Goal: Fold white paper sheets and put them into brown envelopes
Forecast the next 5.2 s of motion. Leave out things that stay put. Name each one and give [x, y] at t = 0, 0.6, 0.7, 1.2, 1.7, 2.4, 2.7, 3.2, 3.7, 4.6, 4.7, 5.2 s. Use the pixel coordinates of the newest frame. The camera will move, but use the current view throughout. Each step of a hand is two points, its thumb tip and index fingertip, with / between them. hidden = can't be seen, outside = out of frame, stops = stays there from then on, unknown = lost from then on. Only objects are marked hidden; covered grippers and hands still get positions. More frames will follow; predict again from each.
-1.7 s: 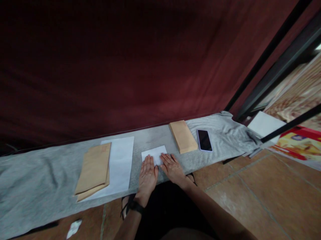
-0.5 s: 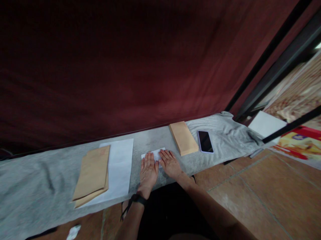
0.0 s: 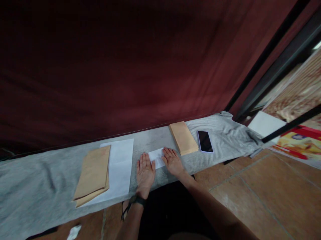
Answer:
left hand: [153, 163]/[147, 155] [150, 163]/[144, 154] [147, 163]/[140, 154] [140, 166]/[134, 157] [163, 174]/[163, 164] [162, 175]/[162, 165] [160, 177]/[159, 165] [156, 179]/[152, 168] [156, 179]/[151, 168] [162, 174]/[156, 162] [161, 174]/[154, 162] [157, 173]/[150, 163]
right hand: [163, 158]/[162, 151] [164, 152]/[159, 151] [164, 150]/[160, 151] [167, 158]/[161, 158] [170, 166]/[163, 164] [164, 172]/[162, 163] [167, 172]/[165, 162] [172, 171]/[169, 162] [163, 173]/[160, 164] [164, 171]/[162, 162] [166, 169]/[164, 160] [168, 164]/[166, 157]

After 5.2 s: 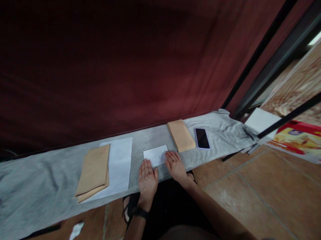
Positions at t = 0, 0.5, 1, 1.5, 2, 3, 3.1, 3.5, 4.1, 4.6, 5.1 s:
left hand: [155, 170]/[149, 160] [155, 168]/[151, 158] [163, 164]/[157, 154] [157, 164]/[149, 156] [157, 164]/[150, 156] [160, 163]/[159, 154] [159, 163]/[157, 153] [154, 162]/[149, 153] [154, 162]/[148, 153] [153, 162]/[148, 154] [162, 158]/[158, 149]
right hand: [166, 161]/[164, 155] [159, 164]/[156, 157] [161, 163]/[158, 155] [164, 159]/[164, 152] [164, 159]/[162, 152] [162, 160]/[160, 152] [162, 159]/[160, 151] [163, 158]/[163, 150] [156, 159]/[154, 153] [162, 156]/[161, 149] [163, 156]/[161, 149]

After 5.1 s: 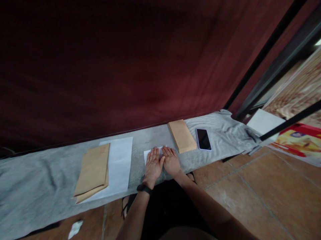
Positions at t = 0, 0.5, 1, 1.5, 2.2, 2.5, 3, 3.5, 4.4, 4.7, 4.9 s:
left hand: [163, 158]/[158, 150] [154, 160]/[149, 152] [154, 161]/[150, 152] [157, 160]/[149, 152] [150, 165]/[143, 157] [148, 167]/[143, 158] [154, 168]/[150, 158] [164, 176]/[165, 165] [161, 179]/[159, 166] stops
right hand: [163, 157]/[161, 149] [163, 156]/[161, 149] [157, 157]/[155, 151] [163, 157]/[163, 149] [167, 161]/[167, 151] [170, 166]/[168, 157] [173, 171]/[170, 162] [173, 170]/[169, 162] [170, 167]/[166, 159] [166, 159]/[163, 153] [160, 162]/[157, 155]

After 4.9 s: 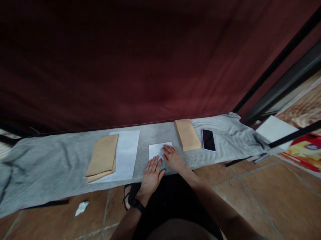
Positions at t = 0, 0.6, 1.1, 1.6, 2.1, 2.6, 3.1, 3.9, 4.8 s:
left hand: [163, 171]/[162, 160] [152, 158]/[148, 151] [153, 151]/[150, 146] unknown
right hand: [164, 156]/[162, 150] [162, 162]/[161, 151] [164, 155]/[160, 148] [168, 153]/[163, 152] [165, 161]/[161, 158] [164, 168]/[160, 159] [168, 167]/[168, 156] [159, 162]/[157, 154] [169, 157]/[170, 148]

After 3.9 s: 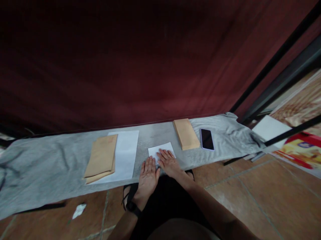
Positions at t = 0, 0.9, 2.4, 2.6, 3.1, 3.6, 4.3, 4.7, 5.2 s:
brown envelope: [102, 155] [102, 155] [97, 157] [92, 159] [119, 161] [138, 162] [152, 163] [152, 162] [153, 167]
left hand: [158, 170]/[155, 159] [157, 158]/[151, 150] [96, 169]/[80, 167] [89, 169]/[82, 167] [136, 168]/[131, 165] unknown
right hand: [159, 162]/[157, 154] [168, 156]/[169, 148] [162, 155]/[161, 147] [162, 155]/[161, 148] [145, 162]/[143, 158] [153, 163]/[151, 163] [165, 165]/[163, 163] [176, 158]/[173, 155] [168, 169]/[164, 166]

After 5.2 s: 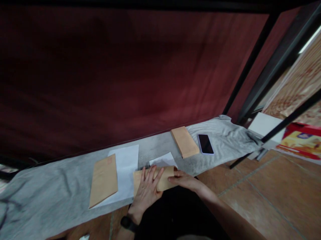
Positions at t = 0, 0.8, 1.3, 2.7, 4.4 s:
folded white paper: [164, 161] [164, 160] [165, 160] [170, 163] hidden
brown envelope: [155, 180] [148, 182] [145, 183] [154, 177] [161, 158]
left hand: [157, 188]/[162, 169] [142, 195]/[139, 174] [139, 198]/[134, 178] [151, 187]/[151, 168] [163, 171]/[161, 171]
right hand: [169, 179]/[165, 177] [173, 165]/[174, 159] [173, 159]/[173, 159] [169, 170]/[168, 172] [175, 166]/[175, 163]

